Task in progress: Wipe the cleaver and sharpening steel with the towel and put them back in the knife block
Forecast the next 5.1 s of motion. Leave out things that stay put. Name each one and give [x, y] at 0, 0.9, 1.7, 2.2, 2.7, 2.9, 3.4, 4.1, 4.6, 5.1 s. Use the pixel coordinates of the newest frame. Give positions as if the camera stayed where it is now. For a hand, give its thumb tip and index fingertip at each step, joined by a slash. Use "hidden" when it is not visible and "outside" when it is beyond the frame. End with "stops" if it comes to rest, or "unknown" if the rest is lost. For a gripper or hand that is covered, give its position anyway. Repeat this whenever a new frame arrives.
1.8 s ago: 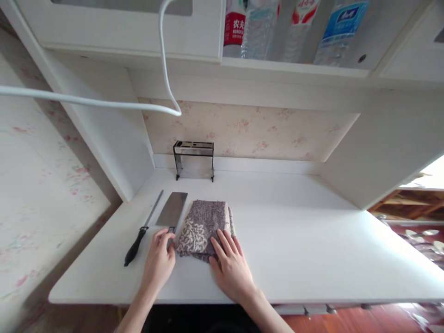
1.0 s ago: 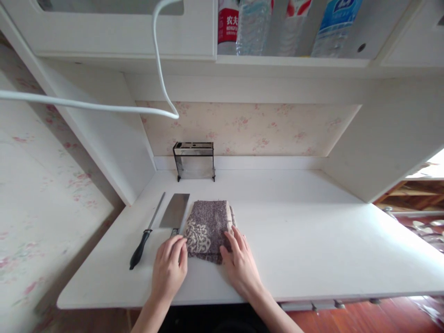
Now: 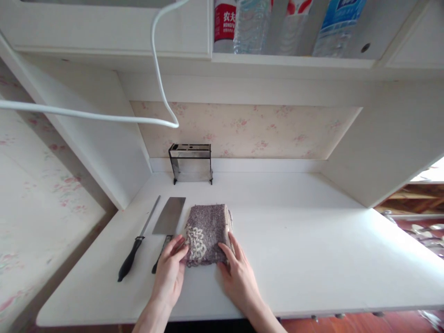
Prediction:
black-framed metal knife block: [191, 164] [191, 164] [191, 164] [191, 164] [191, 164] [191, 164] [191, 164] [191, 164] [192, 162] [203, 159]
left hand: [186, 246]/[183, 235] [197, 249]/[192, 239] [187, 242]/[182, 230] [191, 273]/[193, 266] [202, 276]/[205, 276] [202, 276]/[206, 275] [202, 276]/[207, 274] [159, 196]/[162, 196] [167, 151]/[170, 153] [185, 149]/[188, 150]
right hand: [226, 263]/[219, 244] [220, 266]/[220, 241] [229, 258]/[224, 237] [231, 259]/[223, 253] [224, 263]/[215, 264] [224, 264]/[215, 265] [224, 264]/[214, 266] [227, 212]/[223, 209] [206, 163]/[213, 156] [219, 159]/[218, 152]

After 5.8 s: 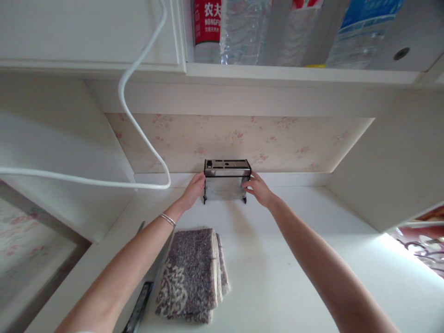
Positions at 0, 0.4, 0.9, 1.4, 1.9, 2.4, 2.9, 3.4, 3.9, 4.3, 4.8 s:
purple-grey patterned towel: [192, 273] [192, 273] [192, 273] [186, 278] [178, 295] [220, 256] [222, 263] [224, 268] [269, 251] [240, 266] [227, 272]
steel cleaver with dark handle: [153, 274] [153, 274] [153, 274] [147, 268] [147, 265] [180, 251] [214, 243] [228, 236] [193, 288] [200, 261] [226, 240]
left hand: [207, 177]/[210, 174] [189, 208]/[189, 204] [133, 304]/[133, 293] [143, 313]/[140, 299] [135, 316]/[139, 298] [174, 307]/[174, 294] [192, 316]/[205, 291] [194, 330]/[211, 308] outside/[164, 332] [178, 328]/outside [201, 320]/outside
right hand: [244, 185]/[243, 173] [233, 220]/[235, 214] [211, 247]/[215, 241] [206, 259]/[209, 256] [190, 293]/[191, 269] [222, 276]/[217, 264] unknown

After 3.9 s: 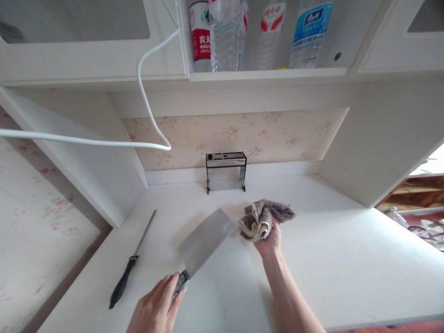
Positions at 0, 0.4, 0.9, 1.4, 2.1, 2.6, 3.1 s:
purple-grey patterned towel: [264, 218] [239, 228] [230, 236] [238, 228] [227, 235] [240, 230] [257, 220]
steel cleaver with dark handle: [203, 247] [206, 221] [227, 209] [210, 262] [217, 218] [223, 240] [214, 243]
left hand: [179, 292]/[182, 276] [193, 261]/[201, 274] [210, 263]/[209, 278] [190, 276]/[187, 293] [202, 258]/[208, 253] [210, 277]/[221, 266] [176, 277]/[195, 265]
right hand: [266, 212]/[259, 208] [241, 225]/[233, 225] [228, 233]/[228, 223] [237, 222]/[237, 218] [229, 229]/[222, 227] [239, 220]/[234, 220] [256, 214]/[253, 212]

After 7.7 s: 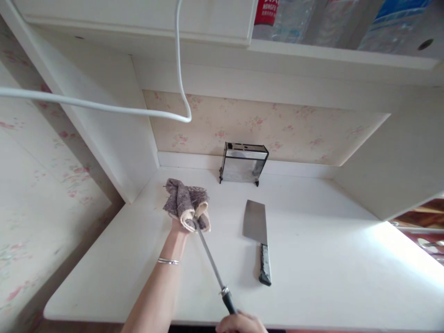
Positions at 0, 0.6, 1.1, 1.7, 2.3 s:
purple-grey patterned towel: hidden [206, 206] [191, 206] [173, 206] [193, 208]
black-handled sharpening steel: [223, 289] [219, 230] [214, 253] [250, 236] [232, 234]
right hand: [219, 325]/outside [223, 251]/[211, 233] [227, 292]/[217, 289] [250, 261]/[242, 246] [224, 251]/[224, 247]

